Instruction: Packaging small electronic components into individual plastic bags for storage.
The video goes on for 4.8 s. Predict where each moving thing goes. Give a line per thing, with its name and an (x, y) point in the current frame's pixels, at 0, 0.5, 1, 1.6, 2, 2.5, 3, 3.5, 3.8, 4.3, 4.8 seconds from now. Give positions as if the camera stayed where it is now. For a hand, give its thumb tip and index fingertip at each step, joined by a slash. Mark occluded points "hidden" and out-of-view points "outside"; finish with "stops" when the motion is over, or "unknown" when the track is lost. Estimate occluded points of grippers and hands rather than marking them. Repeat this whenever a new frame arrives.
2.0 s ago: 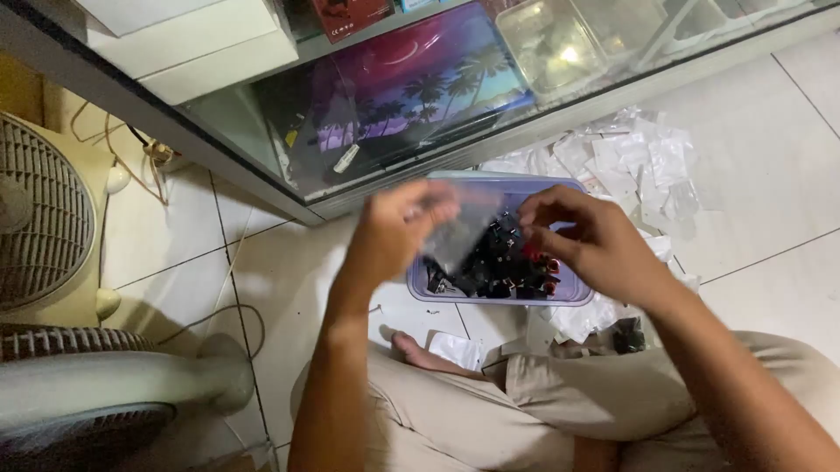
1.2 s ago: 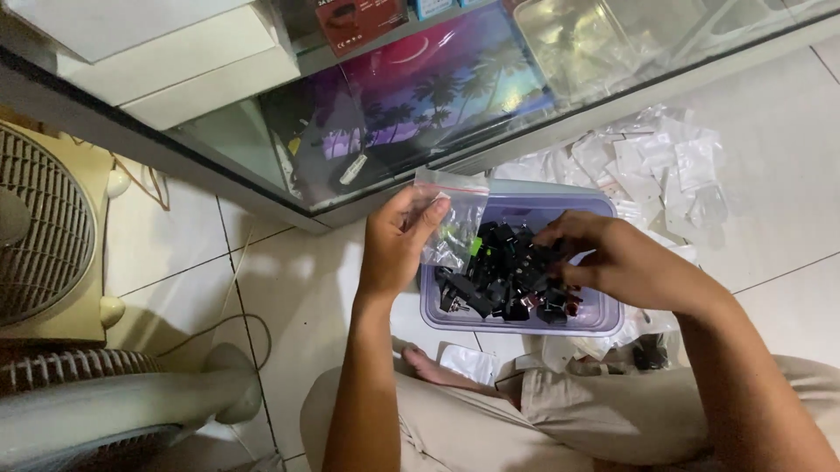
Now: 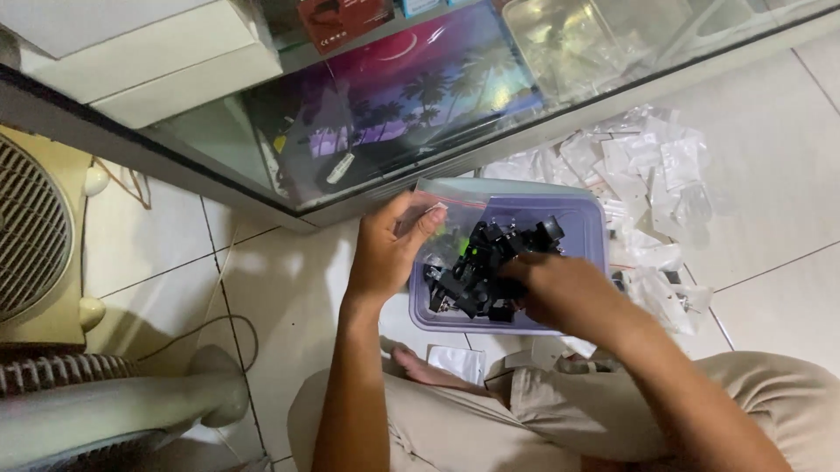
clear zip bag with red seal line: (448, 229) (481, 271) (480, 254) (504, 237) (502, 243) (514, 252) (509, 256) (529, 265) (522, 261) (508, 253) (514, 260)
small black electronic component: hidden (578, 239) (557, 261) (547, 268) (547, 259) (564, 250) (606, 219) (611, 216) (545, 244) (508, 257) (516, 274)
left hand: (445, 212)/(445, 208) (474, 252)/(484, 259) (484, 252)/(486, 220) (499, 254)/(499, 249) (482, 264)/(471, 277) (540, 296)/(530, 210) (538, 281)/(524, 208) (561, 302)/(540, 225) (550, 283)/(532, 212) (545, 287)/(518, 196) (511, 250)/(512, 234)
right hand: (531, 307)/(506, 281) (549, 258)/(527, 238) (507, 267)/(504, 264) (494, 269)/(500, 270) (518, 251)/(529, 253) (523, 252)/(533, 252) (606, 246)/(607, 202) (593, 229)/(617, 216) (550, 260)/(557, 224) (525, 259)/(515, 244) (551, 250)/(538, 242)

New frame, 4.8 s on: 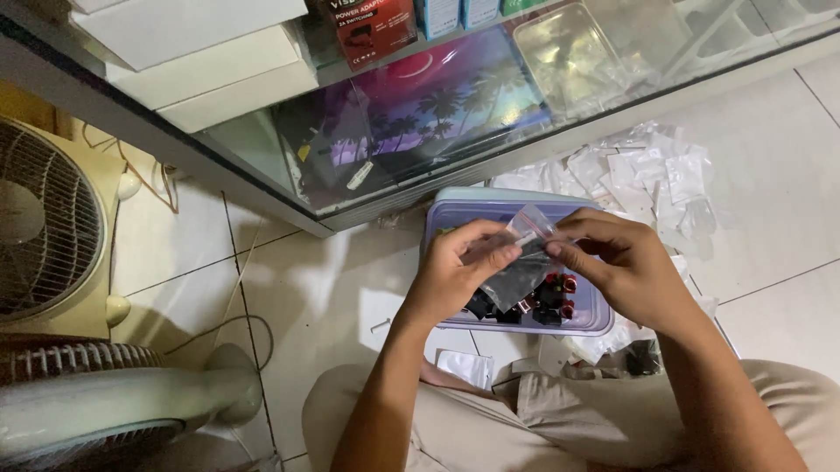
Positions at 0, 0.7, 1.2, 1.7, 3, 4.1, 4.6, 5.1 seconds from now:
clear zip bag with red seal line: (518, 260) (516, 262) (523, 255) (521, 250) (514, 251) (509, 229) (514, 250) (535, 262)
small black electronic component: (520, 273) (519, 269) (527, 250) (529, 246) hidden (520, 228) (515, 257) (547, 256)
left hand: (515, 249)/(517, 235) (518, 239)/(524, 234) (510, 234)/(517, 225) (502, 232)/(504, 220) (507, 233)/(509, 234) (486, 219)/(488, 221) (516, 232)/(519, 236) (530, 241)/(534, 240)
right hand: (553, 250)/(541, 243) (554, 251)/(560, 227) (549, 238)/(551, 240) (553, 238)/(555, 239) (512, 242)/(519, 240) (537, 233)/(546, 216) (526, 247)/(529, 240) (556, 241)/(555, 240)

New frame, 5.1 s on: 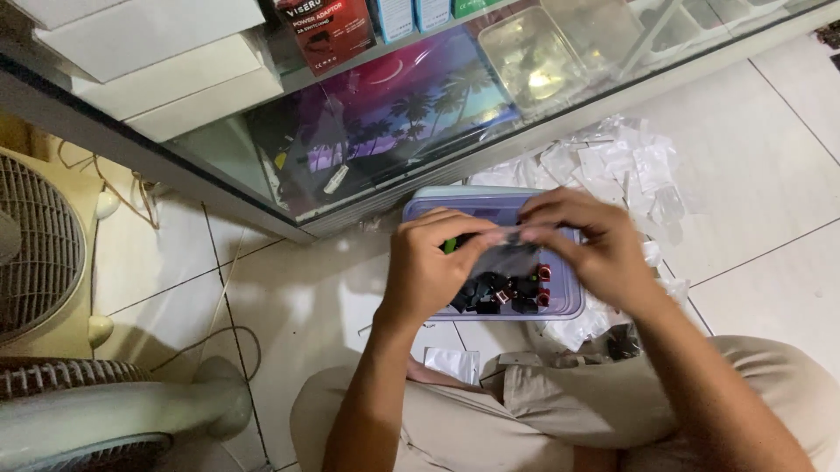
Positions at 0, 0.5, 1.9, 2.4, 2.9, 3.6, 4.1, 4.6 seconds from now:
clear zip bag with red seal line: (507, 253) (620, 292) (608, 312) (608, 312) hidden hidden hidden hidden
small black electronic component: (517, 246) (626, 286) (602, 311) (602, 311) hidden hidden hidden hidden
small clear bag containing a dark part: hidden hidden (578, 215) (612, 249) hidden hidden hidden hidden
left hand: (498, 232)/(501, 230) (481, 216)/(483, 214) (459, 218)/(450, 194) stops
right hand: (523, 231)/(523, 229) (627, 273)/(623, 282) (576, 232)/(593, 225) (639, 256)/(629, 256) (664, 238)/(689, 251) (598, 225)/(609, 225) (582, 232)/(592, 220) (569, 201)/(573, 166)

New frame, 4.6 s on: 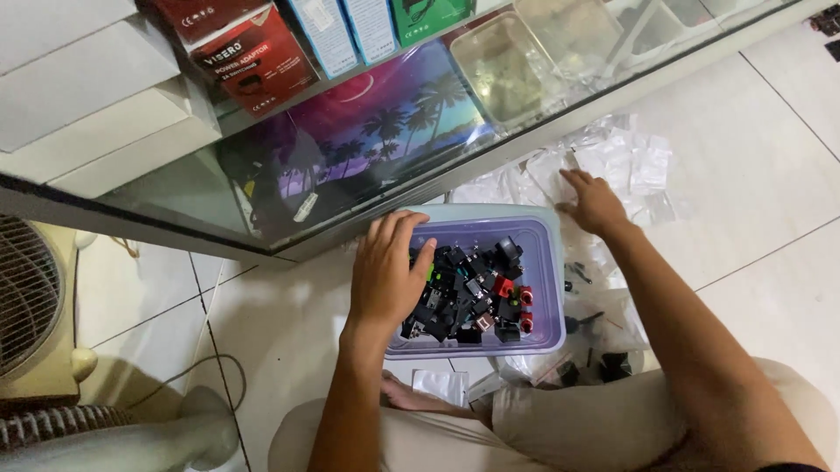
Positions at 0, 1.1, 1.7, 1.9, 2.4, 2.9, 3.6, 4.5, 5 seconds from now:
white zip pouch with hang hole: (567, 177) (609, 150) (475, 281) (479, 271) (442, 257) (455, 224) (429, 232) (412, 260) (428, 261)
left hand: (430, 243)/(426, 220) (428, 231)/(425, 214) (462, 293)/(453, 216) (455, 283)/(453, 241) (489, 284)/(460, 277) (470, 275)/(480, 267) (454, 273)/(471, 286) (463, 285)/(458, 305) (451, 289)/(439, 316)
right hand: (556, 207)/(560, 171) (604, 185)/(598, 187) (540, 273)/(518, 248) (522, 256)/(528, 238) (496, 282)/(499, 269) (472, 287)/(474, 282) (467, 283)/(469, 271) (460, 298)/(477, 308) (482, 278)/(475, 266)

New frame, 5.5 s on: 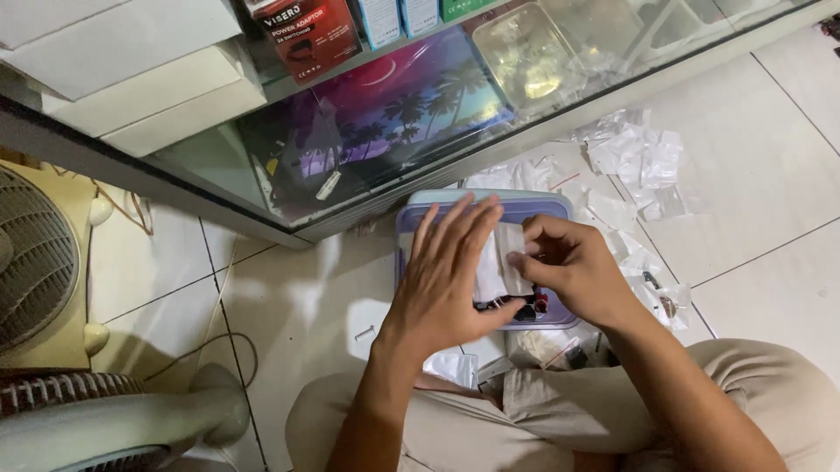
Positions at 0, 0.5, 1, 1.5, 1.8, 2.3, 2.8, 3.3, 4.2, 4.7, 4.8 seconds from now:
white zip pouch with hang hole: (496, 262) (371, 233) (391, 234) (425, 241) (409, 248) (439, 270) (458, 294) (463, 294) (487, 229) (463, 246) (462, 245)
black component with long shaft: hidden hidden hidden hidden (510, 255) (518, 263) (546, 246) (542, 282) (550, 267) (538, 259) (539, 258)
left hand: (516, 296)/(501, 208) (413, 263)/(350, 181) (429, 265)/(374, 182) (465, 275)/(415, 188) (413, 236)/(406, 192) (430, 221)/(425, 218) (475, 258)/(463, 254) (495, 273)/(477, 255) (502, 264)/(500, 253) (479, 263)/(482, 254) (483, 264)/(498, 255)
right hand: (513, 262)/(515, 258) (507, 259)/(497, 245) (496, 277)/(486, 271) (518, 259)/(506, 227) (515, 260)/(510, 242) (515, 276)/(499, 264) (552, 256)/(526, 241) (493, 295)/(489, 298) (496, 283)/(502, 280) (492, 268)/(514, 273) (498, 260)/(518, 270)

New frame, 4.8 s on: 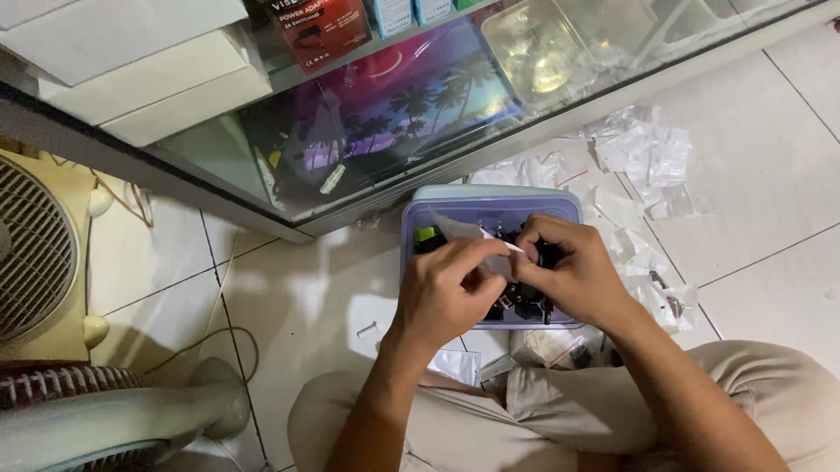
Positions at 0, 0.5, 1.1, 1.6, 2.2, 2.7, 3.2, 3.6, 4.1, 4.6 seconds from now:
white zip pouch with hang hole: (470, 241) (479, 254) (471, 251) (509, 237) (500, 270) (508, 267) (503, 241) (503, 248) (511, 231) (505, 224)
black component with long shaft: (549, 256) (563, 236) (512, 259) (527, 233) (519, 252) (524, 255) (503, 238) (508, 254) (517, 243) (505, 235)
left hand: (492, 261)/(508, 252) (488, 269)/(508, 247) (483, 269)/(480, 230) (501, 285)/(503, 188) (494, 232)/(501, 239) (496, 230)/(506, 237) (483, 209)/(495, 212) (496, 214)/(508, 214) (469, 246)/(453, 247) (457, 238)/(437, 251)
right hand: (506, 258)/(527, 268) (554, 243)/(568, 217) (496, 263)/(519, 247) (519, 241)/(557, 231) (529, 258)/(527, 236) (550, 243)/(520, 229) (566, 221)/(556, 193) (532, 270)/(520, 240) (555, 254)/(539, 238) (557, 234)/(548, 220)

